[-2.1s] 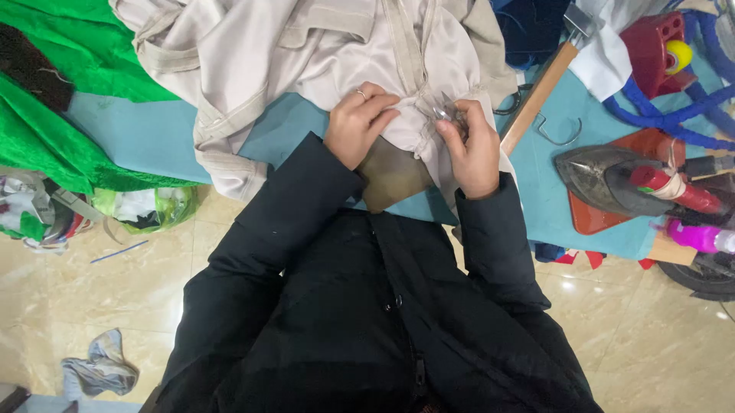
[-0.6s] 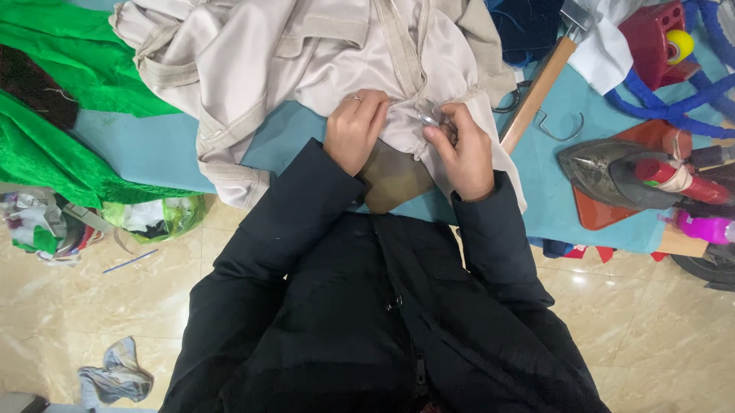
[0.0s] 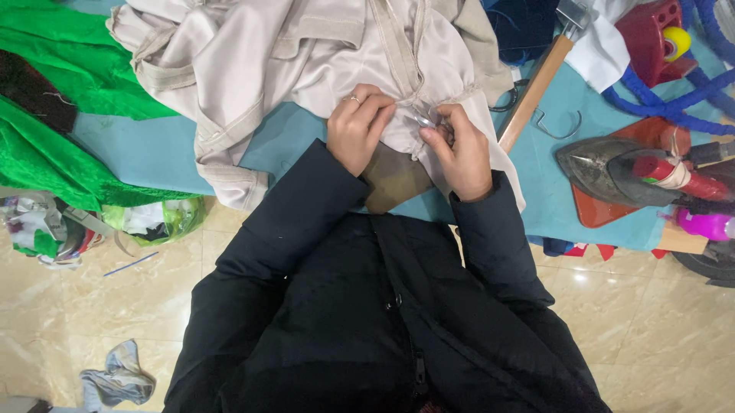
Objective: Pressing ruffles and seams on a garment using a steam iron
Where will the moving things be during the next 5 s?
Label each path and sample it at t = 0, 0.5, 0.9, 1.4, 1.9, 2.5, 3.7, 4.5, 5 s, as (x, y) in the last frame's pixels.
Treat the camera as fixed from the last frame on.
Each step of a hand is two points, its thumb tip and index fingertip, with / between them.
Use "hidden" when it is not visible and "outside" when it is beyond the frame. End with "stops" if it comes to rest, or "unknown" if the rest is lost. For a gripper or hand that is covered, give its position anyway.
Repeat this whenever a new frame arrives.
beige satin garment: (339, 63) (337, 61) (339, 59) (340, 59) (336, 38) (326, 64) (321, 44) (341, 59) (342, 64)
metal thread snips: (423, 117) (409, 117) (405, 111) (401, 104) (435, 109) (424, 111) (375, 93) (485, 107) (520, 51)
left hand: (394, 103)/(392, 107) (395, 97)/(385, 100) (395, 90)/(387, 91) (394, 87)/(386, 90) (354, 62)/(359, 57) (313, 135)/(306, 142) (323, 92)/(342, 67) (442, 160)/(448, 122) (437, 179)/(446, 146)
right hand: (422, 130)/(436, 116) (407, 129)/(416, 114) (405, 122)/(415, 106) (399, 115)/(412, 105) (431, 119)/(439, 111) (418, 119)/(424, 106) (392, 104)/(379, 94) (461, 114)/(473, 87) (496, 55)/(516, 46)

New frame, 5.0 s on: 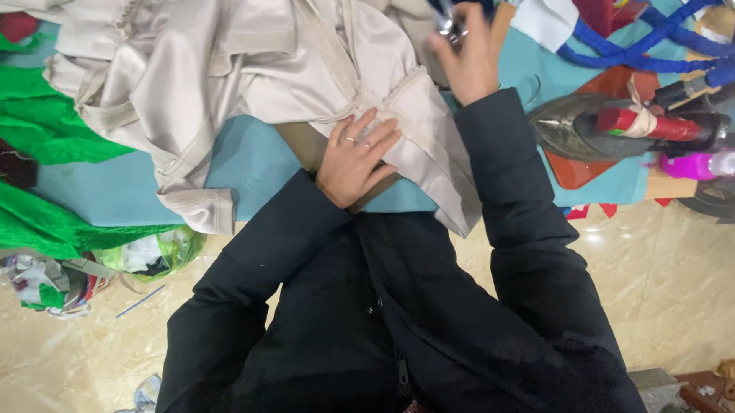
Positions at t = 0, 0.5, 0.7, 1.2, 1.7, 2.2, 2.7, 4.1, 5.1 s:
beige satin garment: (276, 71) (286, 68) (284, 73) (278, 71) (248, 71) (242, 73) (244, 70) (249, 65) (283, 67)
metal thread snips: (449, 25) (527, 40) stops
steam iron with red handle: (599, 128) (599, 128) (599, 128) (598, 148) (437, 151) (444, 156) (448, 173) (493, 183) (589, 140)
left hand: (398, 168)/(399, 133) (400, 150)/(390, 115) (379, 143)/(372, 128) (378, 128)/(376, 97) (342, 90)/(350, 76) (362, 94)/(340, 77) (342, 95)/(342, 81) (342, 90)/(347, 77) (389, 95)/(419, 60)
right hand: (429, 33)/(449, 21) (527, 75)/(557, 38) (589, 131)/(624, 87) (610, 128)/(630, 104) (438, 146)/(461, 118) (441, 152)/(472, 128) (445, 169)/(478, 140) (498, 176)/(526, 147) (503, 156)/(517, 138)

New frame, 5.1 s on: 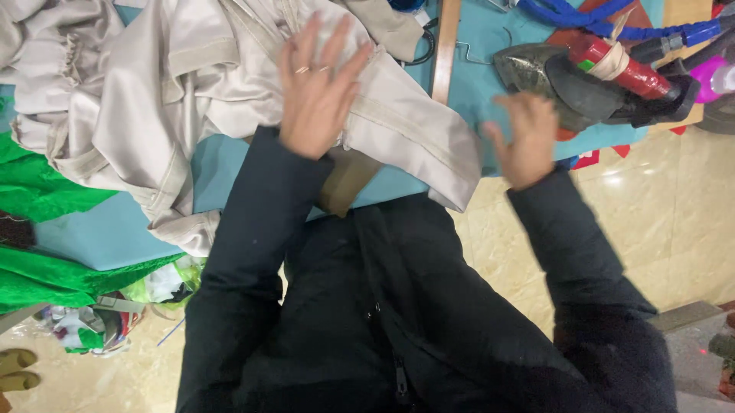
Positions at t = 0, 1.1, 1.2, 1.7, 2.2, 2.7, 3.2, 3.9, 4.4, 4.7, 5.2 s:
beige satin garment: (235, 80) (231, 142) (254, 110) (213, 91) (218, 87) (224, 86) (220, 86) (195, 89) (190, 83) (186, 76) (187, 73)
steam iron with red handle: (580, 86) (580, 86) (580, 86) (580, 86) (580, 86) (580, 86) (580, 86) (457, 139) (398, 146) (382, 146) (392, 148)
left hand: (352, 85)/(371, 42) (219, 126)/(159, 72) (268, 101)/(229, 45) (326, 125)/(306, 83) (348, 157)/(331, 107) (366, 161)/(353, 112) (337, 152)/(314, 101) (282, 129)/(277, 85) (273, 120)/(270, 82) (269, 121)/(270, 83) (264, 115)/(267, 81)
right hand: (483, 122)/(494, 101) (428, 188)/(431, 179) (441, 155)/(446, 147) (454, 152)/(473, 151) (489, 141)/(462, 130) (529, 142)/(548, 127) (525, 86)/(601, 39) (460, 132)/(500, 66) (395, 150)/(425, 115) (383, 153)/(410, 121) (392, 152)/(421, 133)

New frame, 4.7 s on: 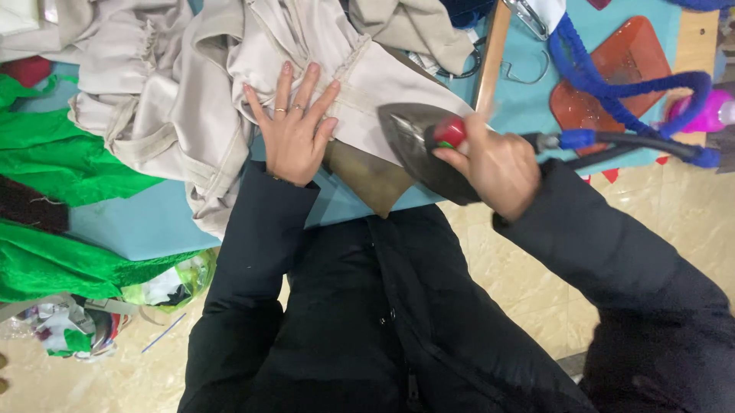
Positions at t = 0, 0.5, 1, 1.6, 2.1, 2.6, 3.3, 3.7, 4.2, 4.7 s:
beige satin garment: (253, 69) (257, 66) (277, 70) (295, 77) (283, 78) (298, 71) (349, 4) (293, 79) (290, 77) (269, 67)
steam iron with red handle: (439, 149) (452, 151) (497, 168) (606, 107) (616, 106) stops
left hand: (336, 117)/(339, 82) (333, 111)/(336, 80) (364, 121)/(346, 74) (422, 162)/(422, 127) (233, 101)/(235, 47) (282, 53)/(276, 49) (259, 17)/(253, 30) (274, 135)/(266, 140) (386, 169)/(381, 149) (370, 58)/(373, 20)
right hand: (437, 156)/(468, 127) (447, 156)/(480, 139) (496, 177)/(527, 137) (625, 84)/(636, 83) (454, 152)/(456, 136) (498, 150)/(498, 144) (658, 100)/(653, 113) (483, 222)/(478, 201) (454, 110)/(454, 97) (433, 42)/(428, 28)

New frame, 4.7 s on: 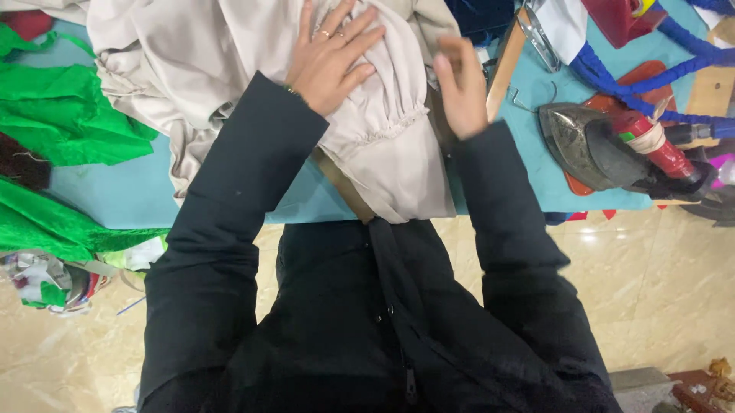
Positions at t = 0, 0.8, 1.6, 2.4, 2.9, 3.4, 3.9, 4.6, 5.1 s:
beige satin garment: (270, 57) (292, 78) (305, 79) (305, 81) (308, 90) (301, 87) (301, 84) (304, 81) (305, 89)
steam iron with red handle: (611, 149) (611, 149) (611, 149) (611, 149) (611, 149) (611, 149) (611, 149) (598, 146) (519, 132)
left hand: (374, 64)/(383, 26) (381, 129)/(377, 124) (397, 139)/(414, 128) (400, 140)/(410, 136) (348, 143)/(350, 123) (404, 194)/(401, 153) (417, 174)/(409, 126) (424, 164)/(427, 124) (423, 161)/(421, 120)
right hand: (440, 57)/(438, 42) (399, 113)/(404, 108) (430, 119)/(432, 114) (443, 143)/(438, 124) (419, 160)/(419, 118) (400, 129)/(422, 118) (431, 97)/(439, 96) (608, 136)/(631, 113) (509, 147)/(538, 119)

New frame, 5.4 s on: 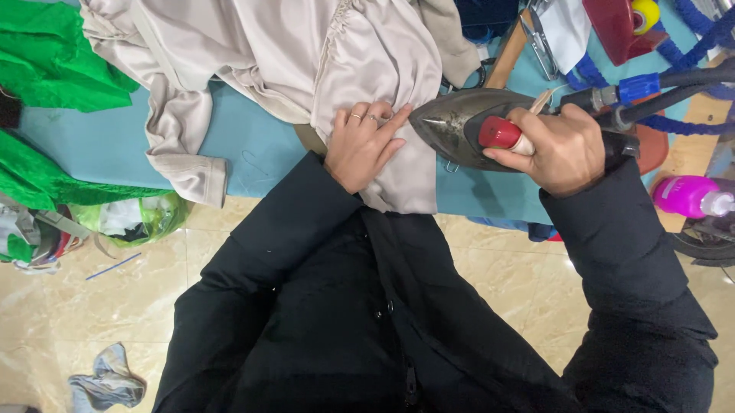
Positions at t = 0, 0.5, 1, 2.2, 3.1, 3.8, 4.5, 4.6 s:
steam iron with red handle: (494, 131) (480, 133) (449, 139) (445, 140) (407, 145) (412, 142) (565, 154) (573, 155)
left hand: (405, 140)/(409, 105) (356, 121)/(356, 121) (331, 130)/(329, 116) (315, 123)/(320, 120) (316, 125)/(307, 108) (322, 133)/(310, 109) (373, 187)/(378, 138) (373, 189)/(378, 140)
right hand: (485, 150)/(514, 121) (473, 160)/(503, 125) (444, 162)/(465, 131) (438, 160)/(467, 135) (397, 169)/(428, 143) (406, 166)/(437, 141) (579, 139)/(608, 127) (593, 137)/(620, 130)

